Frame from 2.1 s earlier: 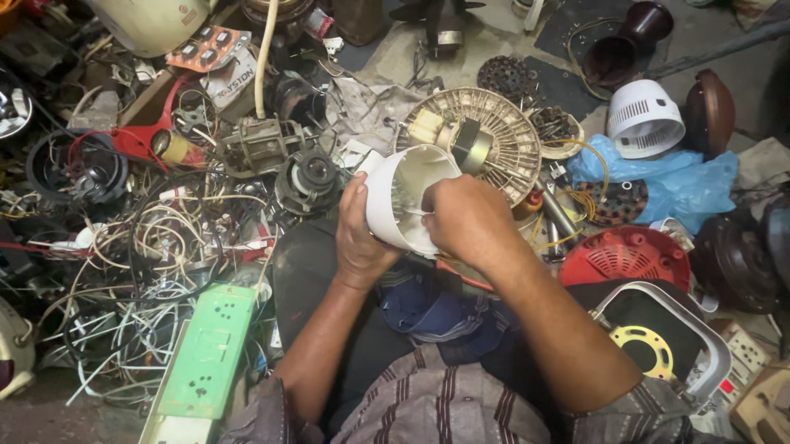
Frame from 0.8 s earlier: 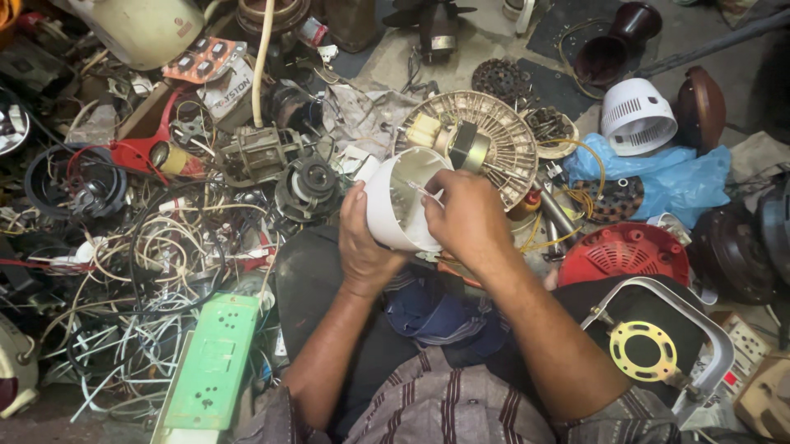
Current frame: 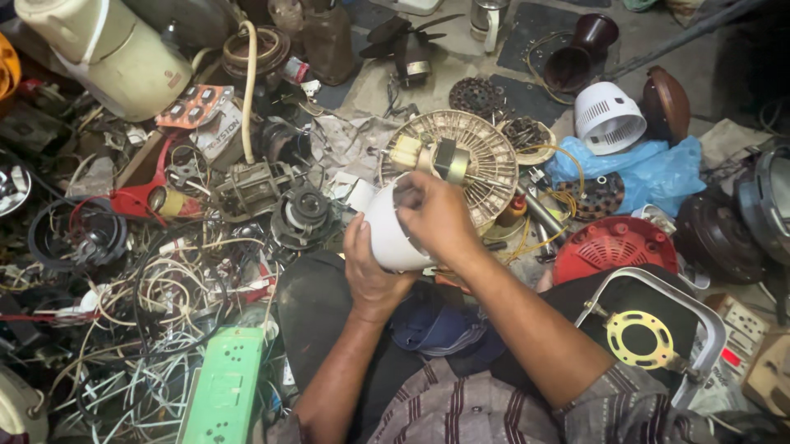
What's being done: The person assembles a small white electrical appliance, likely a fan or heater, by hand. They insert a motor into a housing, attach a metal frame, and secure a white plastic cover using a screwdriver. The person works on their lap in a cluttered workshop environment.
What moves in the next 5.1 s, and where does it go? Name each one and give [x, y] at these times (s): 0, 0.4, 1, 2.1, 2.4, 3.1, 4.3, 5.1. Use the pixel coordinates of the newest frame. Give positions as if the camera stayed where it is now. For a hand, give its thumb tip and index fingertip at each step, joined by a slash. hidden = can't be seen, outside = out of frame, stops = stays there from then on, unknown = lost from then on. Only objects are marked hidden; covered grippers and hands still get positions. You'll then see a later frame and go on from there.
white vented motor housing: [395, 227] [404, 237] [403, 223] [400, 211] [404, 217] [392, 194] [370, 136] [373, 150]
metal fan motor with cord: [441, 159] [441, 159] [441, 159] [441, 159] [441, 159] [441, 159] [425, 177] [428, 173]
left hand: [422, 254]/[365, 224] [363, 218]/[340, 198] [374, 200]/[378, 189] [375, 190]/[381, 188] [382, 186]/[380, 183] [373, 169]/[361, 162] [347, 123]/[336, 112] [342, 141]/[339, 121]
right hand: [402, 209]/[400, 189] [403, 215]/[406, 203] [408, 216]/[404, 200] [408, 196]/[405, 178] [413, 193]/[414, 180] [344, 26]/[347, 32] [491, 33]/[482, 23] [438, 213]/[453, 143]

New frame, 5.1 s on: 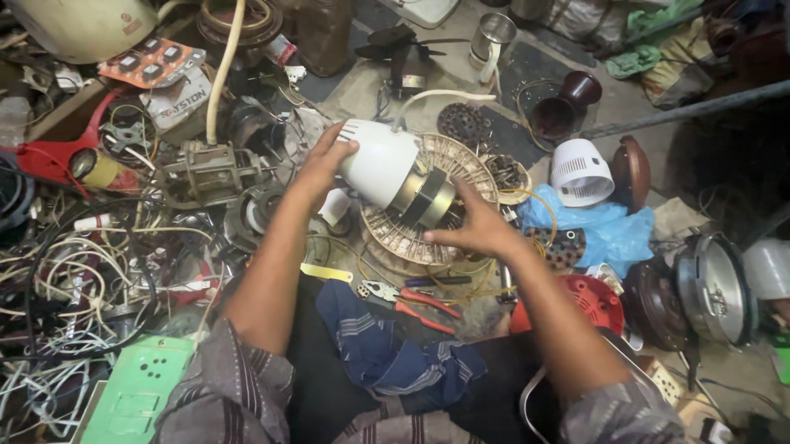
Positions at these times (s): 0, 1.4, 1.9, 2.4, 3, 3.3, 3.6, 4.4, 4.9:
white vented motor housing: [378, 162] [402, 193] [406, 190] [410, 193] [396, 194] [385, 191] [390, 188] [391, 186] [400, 198]
left hand: [351, 146]/[347, 124] [371, 167]/[379, 168] [373, 169]/[380, 171] [376, 175]/[381, 173] [364, 138]/[362, 135] [315, 132]/[330, 135] [319, 136]/[326, 141] [325, 173]/[339, 167] [347, 169]/[359, 166]
right hand: [432, 240]/[457, 174] [435, 228]/[443, 161] [430, 219]/[402, 146] [424, 222]/[397, 175] [431, 226]/[398, 177] [429, 229]/[408, 174] [422, 217]/[423, 174] [434, 195]/[428, 165] [434, 204]/[429, 173]

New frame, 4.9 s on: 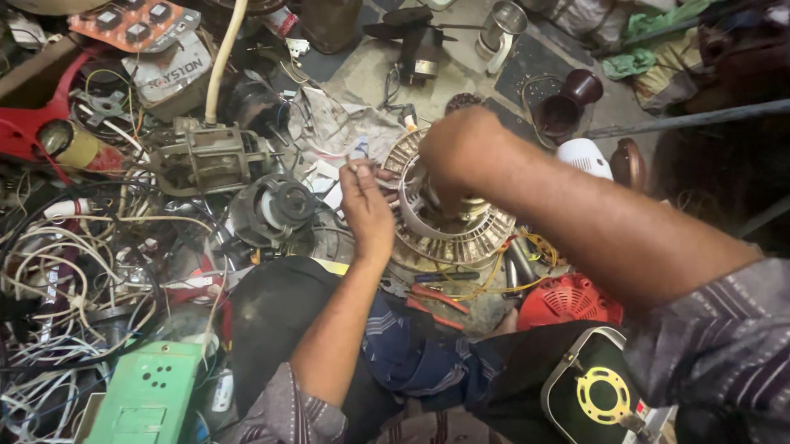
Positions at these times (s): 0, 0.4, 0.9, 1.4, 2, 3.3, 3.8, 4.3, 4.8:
white vented motor housing: [421, 205] [420, 209] [429, 198] [479, 194] [561, 204] [592, 298] [582, 367] [554, 367] [546, 368]
metal fan motor with cord: [451, 201] [446, 206] [449, 194] [521, 225] [559, 228] hidden hidden hidden hidden
left hand: [363, 170]/[373, 167] [360, 168]/[372, 170] [348, 166]/[362, 166] [457, 161]/[458, 152] [590, 178]/[611, 160] [663, 398]/[628, 238] outside/[656, 331] outside/[598, 336] [566, 441]/[565, 331]
right hand: [463, 215]/[456, 181] [456, 221]/[451, 185] [475, 218]/[477, 189] [501, 263]/[547, 203] [513, 271]/[577, 213] [532, 348]/[540, 287] [568, 366]/[551, 317] [539, 330]/[517, 304] [541, 345]/[509, 312]

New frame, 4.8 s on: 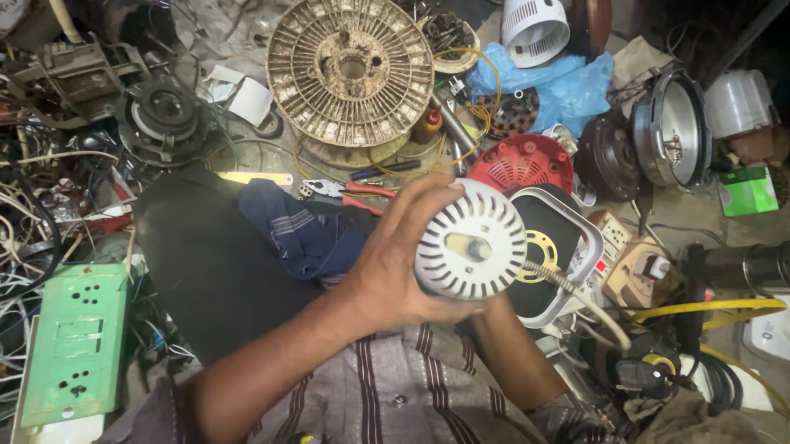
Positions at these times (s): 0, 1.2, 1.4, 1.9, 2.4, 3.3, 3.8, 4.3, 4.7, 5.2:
white vented motor housing: [470, 241] [458, 238] [457, 238] [453, 241] [449, 240] [385, 192] [360, 37] [368, 49] [366, 43] [364, 42]
left hand: [476, 311]/[456, 190] [471, 307]/[426, 193] [471, 309]/[425, 194] [468, 308]/[422, 191] [464, 308]/[413, 187] [397, 241]/[340, 153] [375, 81]/outside [383, 97]/[332, 4] [381, 97]/[334, 7] [375, 99]/[332, 8]
right hand: [479, 219]/[446, 189] [460, 213]/[420, 199] [455, 214]/[420, 200] [455, 215]/[421, 199] [451, 212]/[418, 199] [461, 162]/[422, 162] [433, 12]/[396, 17] [437, 88]/[421, 88] [360, 79]/outside [360, 81]/outside

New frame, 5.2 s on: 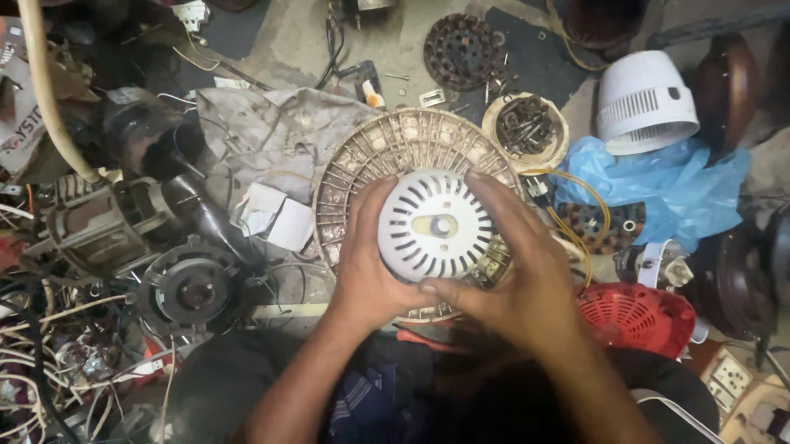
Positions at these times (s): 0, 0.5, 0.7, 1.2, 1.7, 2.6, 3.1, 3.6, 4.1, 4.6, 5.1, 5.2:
white vented motor housing: [434, 227] [432, 218] [432, 217] [431, 223] [433, 221] [433, 222] [438, 229] [377, 146] [420, 186] [420, 193] stops
white round slotted cover plate: hidden hidden hidden hidden hidden hidden hidden hidden [631, 441] [617, 425] [617, 426] [669, 420]
left hand: [446, 281]/[391, 179] [458, 274]/[378, 185] [458, 276]/[378, 182] [452, 274]/[379, 183] [451, 276]/[382, 182] [454, 278]/[386, 183] [450, 272]/[387, 186] [384, 201]/[312, 139] [421, 215]/[397, 164] [420, 224]/[396, 175] stops
right hand: [431, 288]/[478, 178] [442, 278]/[458, 164] [441, 278]/[458, 164] [436, 282]/[462, 169] [434, 281]/[468, 170] [435, 279]/[467, 168] [438, 286]/[475, 173] outside outside/[688, 428] outside/[654, 408] outside/[660, 410] [663, 439]/[716, 418]

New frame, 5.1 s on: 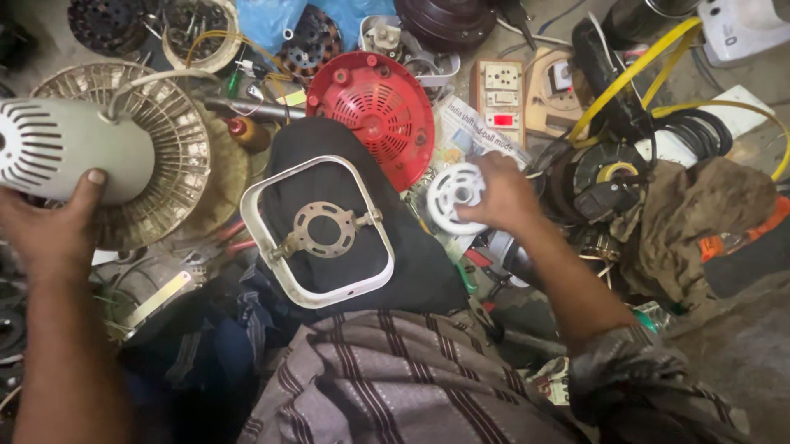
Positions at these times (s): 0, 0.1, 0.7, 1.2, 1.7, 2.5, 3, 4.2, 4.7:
white vented motor housing: [74, 150] [76, 146] [84, 138] [73, 144] [68, 149] [70, 148] [71, 145] [73, 145] [65, 147]
white round slotted cover plate: [459, 199] [485, 160] [467, 135] stops
left hand: [98, 175]/[33, 152] [97, 173]/[35, 150] [99, 165]/[51, 151] [86, 170]/[40, 149] [87, 174]/[32, 152] [86, 175]/[39, 151] [85, 173]/[43, 156] [86, 170]/[54, 141] [78, 175]/[47, 151]
right hand: [461, 211]/[472, 159] [481, 179]/[503, 128] [466, 146]/[478, 95] [429, 204]/[424, 181] [457, 179]/[453, 162] [439, 199]/[439, 168] [441, 195]/[440, 183] [448, 197]/[445, 181] [441, 190]/[434, 171]

